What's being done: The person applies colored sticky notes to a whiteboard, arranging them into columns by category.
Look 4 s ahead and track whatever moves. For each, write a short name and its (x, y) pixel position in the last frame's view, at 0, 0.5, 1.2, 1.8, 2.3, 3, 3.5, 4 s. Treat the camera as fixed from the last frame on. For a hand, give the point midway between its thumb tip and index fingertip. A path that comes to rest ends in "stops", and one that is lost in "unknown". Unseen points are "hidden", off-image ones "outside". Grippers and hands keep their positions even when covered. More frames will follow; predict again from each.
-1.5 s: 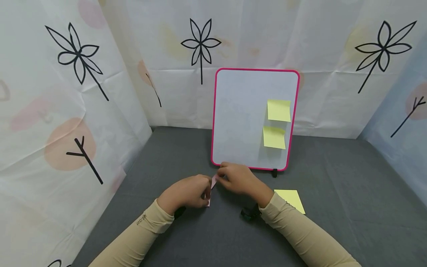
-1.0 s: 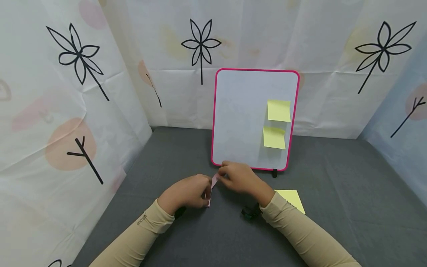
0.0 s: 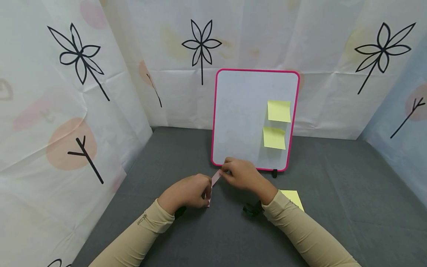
pink sticky note strip: (216, 177) (219, 170) (231, 155) (235, 147) (239, 126) stops
right hand: (220, 176) (225, 170) (234, 157) (240, 148) (246, 126) (246, 124) (246, 123) (244, 127)

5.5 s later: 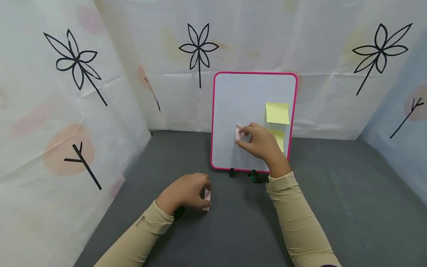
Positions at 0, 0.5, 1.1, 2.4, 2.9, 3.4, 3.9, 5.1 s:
narrow pink sticky note pad: (207, 200) (208, 200) (208, 200) (208, 200) (208, 200) (208, 200) (207, 200) (208, 190)
left hand: (209, 198) (232, 148) (241, 137) (234, 142) (217, 164) (206, 188) (207, 198) (205, 194)
right hand: (238, 138) (239, 135) (237, 134) (239, 130) (223, 141) (209, 170) (210, 191) (208, 194)

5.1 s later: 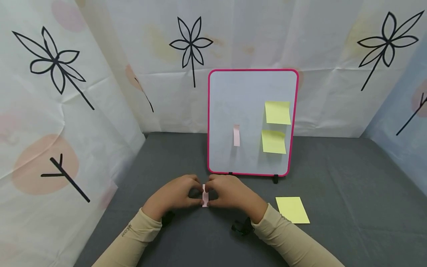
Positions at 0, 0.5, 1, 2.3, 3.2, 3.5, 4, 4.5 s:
pink sticky note strip: hidden hidden hidden hidden (206, 181) (207, 171) (228, 121) (240, 104)
left hand: (202, 201) (202, 200) (202, 201) (200, 192) (202, 205) stops
right hand: (205, 201) (205, 201) (204, 199) (202, 192) (207, 179) (208, 168) (232, 120) (244, 102)

